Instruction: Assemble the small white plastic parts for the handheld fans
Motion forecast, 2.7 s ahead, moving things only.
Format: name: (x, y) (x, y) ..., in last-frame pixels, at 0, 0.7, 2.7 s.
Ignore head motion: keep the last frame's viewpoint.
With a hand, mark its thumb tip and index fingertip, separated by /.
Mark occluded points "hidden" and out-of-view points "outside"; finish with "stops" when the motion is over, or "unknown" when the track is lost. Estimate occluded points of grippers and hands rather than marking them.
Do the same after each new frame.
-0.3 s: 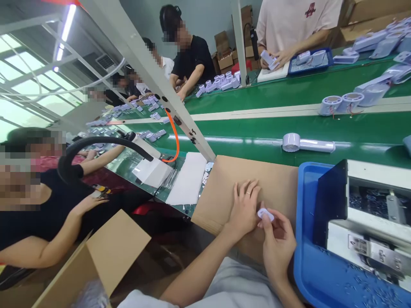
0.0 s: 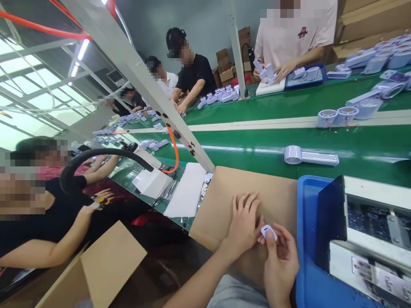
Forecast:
left hand: (258, 217)/(261, 204) (257, 216)/(262, 212) (257, 224)/(269, 223)
right hand: (268, 232)/(271, 229) (260, 235)/(274, 243) (258, 231)/(276, 227)

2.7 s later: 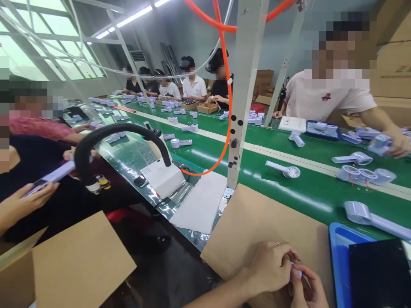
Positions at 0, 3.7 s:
small white plastic cap: (296, 271) (278, 264)
white handheld fan body: (283, 169) (343, 268)
left hand: (287, 260)/(300, 264) (294, 263)/(282, 202)
right hand: (287, 270)/(295, 268) (287, 259)/(278, 251)

